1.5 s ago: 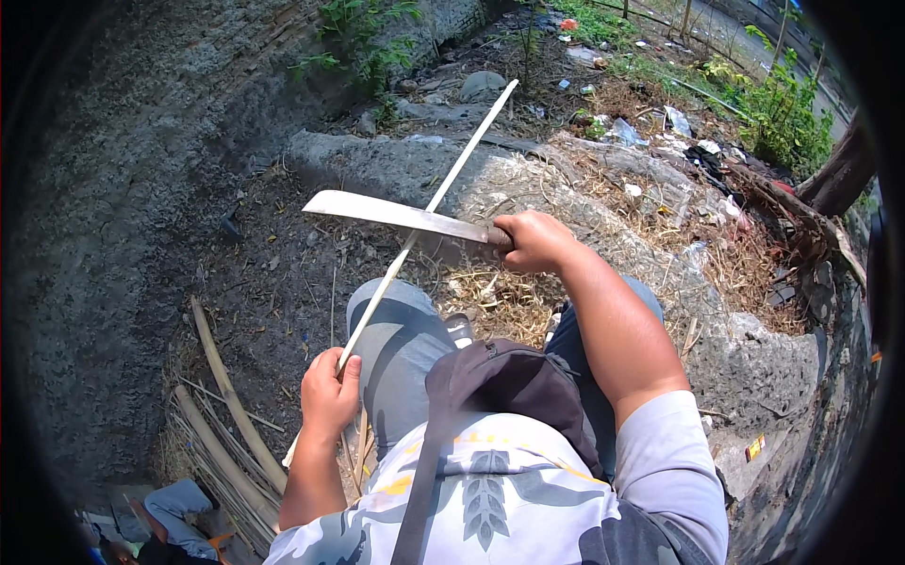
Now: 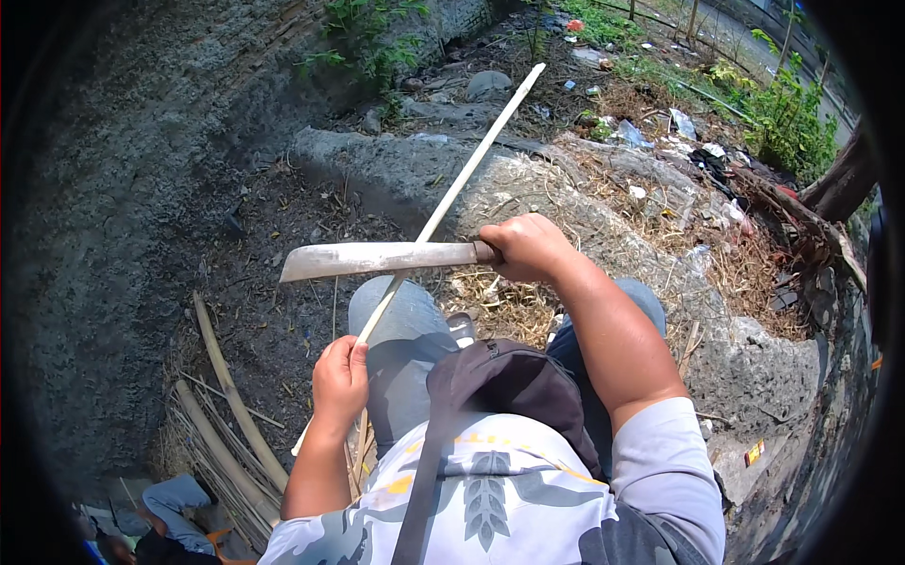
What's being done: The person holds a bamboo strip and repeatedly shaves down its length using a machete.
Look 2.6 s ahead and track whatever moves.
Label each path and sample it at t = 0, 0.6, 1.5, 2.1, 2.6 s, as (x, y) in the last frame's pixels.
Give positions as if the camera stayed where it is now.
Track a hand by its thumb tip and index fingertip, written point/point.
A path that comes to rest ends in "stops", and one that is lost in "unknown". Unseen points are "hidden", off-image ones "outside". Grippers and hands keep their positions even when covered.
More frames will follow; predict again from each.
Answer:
machete with dark handle: (399, 256) (396, 258) (451, 158) (439, 194) (439, 194)
right hand: (496, 261)/(496, 248) (496, 259)/(492, 248) (521, 228)/(524, 215) (524, 238)/(529, 217) (528, 229)/(532, 218)

